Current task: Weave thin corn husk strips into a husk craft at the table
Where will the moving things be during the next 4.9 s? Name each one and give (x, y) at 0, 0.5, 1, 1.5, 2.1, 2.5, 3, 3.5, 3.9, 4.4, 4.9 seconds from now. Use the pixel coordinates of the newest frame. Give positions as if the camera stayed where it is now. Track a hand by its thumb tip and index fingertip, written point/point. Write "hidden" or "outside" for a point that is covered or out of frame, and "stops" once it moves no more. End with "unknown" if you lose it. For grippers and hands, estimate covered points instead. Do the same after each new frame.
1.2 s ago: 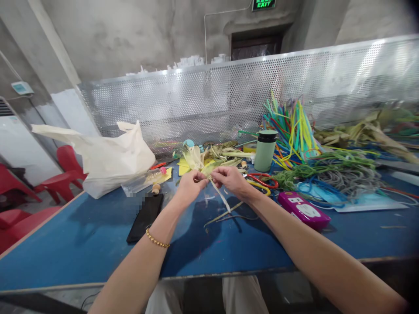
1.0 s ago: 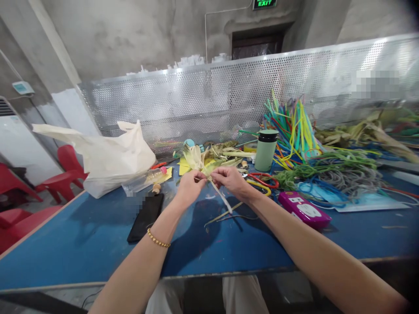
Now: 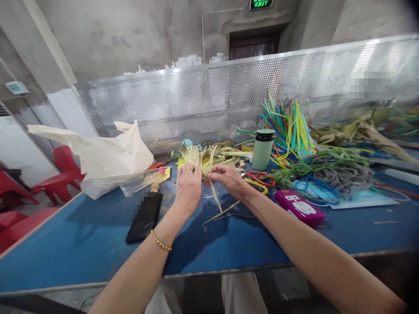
woven corn husk craft with loose strips: (209, 176) (208, 176) (205, 179) (203, 179) (203, 181) (203, 181) (199, 181) (204, 179) (205, 181) stops
left hand: (200, 175)/(202, 176) (197, 176)/(200, 176) (206, 179)/(205, 186) (205, 175)/(202, 184) (207, 180)/(199, 188) (205, 181)/(197, 188) (201, 169)/(202, 182) (208, 180)/(203, 185) (209, 181)/(201, 187) (207, 185)/(199, 189) (207, 189)/(203, 193)
right hand: (207, 176)/(210, 177) (208, 175)/(209, 176) (204, 177)/(203, 179) (206, 181)/(207, 187) (208, 183)/(208, 189) (207, 183)/(209, 189) (207, 183)/(208, 188) (204, 175)/(209, 181) (206, 176)/(209, 183) (205, 176)/(209, 183) (203, 179)/(205, 182)

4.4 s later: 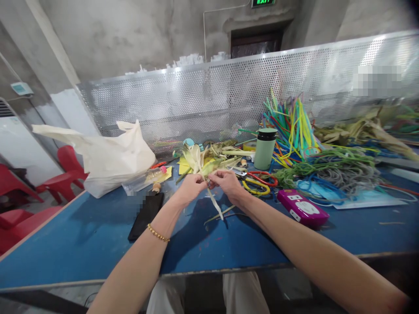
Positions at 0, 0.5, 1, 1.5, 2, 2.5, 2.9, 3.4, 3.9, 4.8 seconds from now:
left hand: (209, 184)/(201, 188) (208, 189)/(205, 193) (211, 176)/(210, 188) (214, 185)/(210, 190) (210, 174)/(210, 187) (217, 186)/(212, 191) (215, 184)/(211, 189) (206, 170)/(207, 183) (210, 181)/(204, 188) (206, 176)/(205, 178)
right hand: (206, 175)/(211, 183) (205, 178)/(207, 182) (206, 175)/(209, 181) (213, 170)/(217, 180) (212, 169)/(217, 178) (213, 169)/(217, 179) (211, 168)/(215, 177) (207, 175)/(213, 182) (204, 178)/(211, 183) (213, 172)/(213, 174)

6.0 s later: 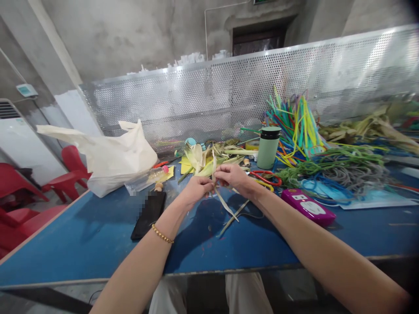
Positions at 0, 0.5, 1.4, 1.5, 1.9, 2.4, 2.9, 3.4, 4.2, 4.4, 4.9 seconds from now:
woven corn husk craft with loose strips: (214, 181) (212, 181) (205, 182) (205, 182) (205, 180) (204, 181) (203, 179) (203, 179) (199, 177) (200, 177) (204, 178)
left hand: (217, 186)/(217, 191) (218, 184)/(216, 193) (211, 177)/(209, 182) (210, 178)/(209, 182) (210, 178)/(210, 180) (210, 175)/(208, 180) (208, 178)/(208, 176) (210, 174)/(209, 175) (205, 174)/(202, 171) (208, 173)/(205, 171) (212, 174)/(209, 173)
right hand: (216, 176)/(216, 179) (210, 174)/(214, 180) (208, 179)/(207, 181) unknown

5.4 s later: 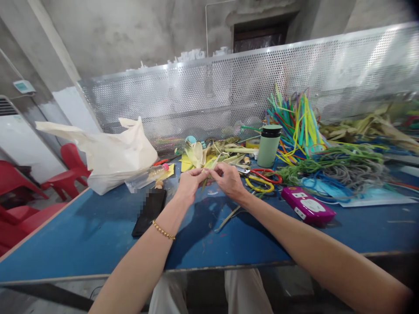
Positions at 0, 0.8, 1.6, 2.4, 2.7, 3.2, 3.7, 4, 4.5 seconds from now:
left hand: (214, 172)/(212, 172) (213, 176)/(208, 174) (213, 177)/(211, 173) (212, 183)/(213, 173) (213, 185)/(213, 169) (214, 186)/(214, 172) (216, 184)/(214, 172) (216, 184)/(215, 174) (210, 183)/(210, 171)
right hand: (209, 170)/(214, 176) (219, 178)/(221, 183) (223, 177)/(213, 179) (212, 176)/(212, 178) (214, 178)/(214, 181) (216, 181)/(218, 186) (215, 179)/(222, 184) (214, 179)/(220, 184) (225, 173)/(219, 172)

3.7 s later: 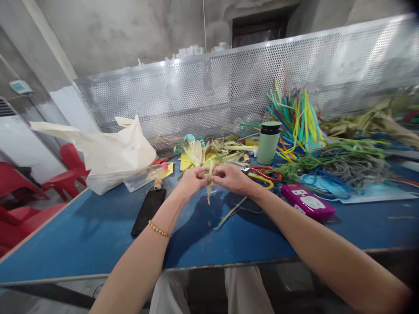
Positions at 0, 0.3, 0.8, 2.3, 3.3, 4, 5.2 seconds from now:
left hand: (214, 182)/(213, 171) (215, 183)/(214, 172) (208, 182)/(209, 169) (209, 183)/(208, 165) (212, 182)/(209, 164) (215, 185)/(217, 168) (214, 188)/(218, 179)
right hand: (213, 177)/(221, 183) (213, 177)/(219, 182) (224, 171)/(218, 170) (212, 174)/(214, 175) (214, 176)/(214, 179) (209, 179)/(213, 179) (214, 183)/(208, 180)

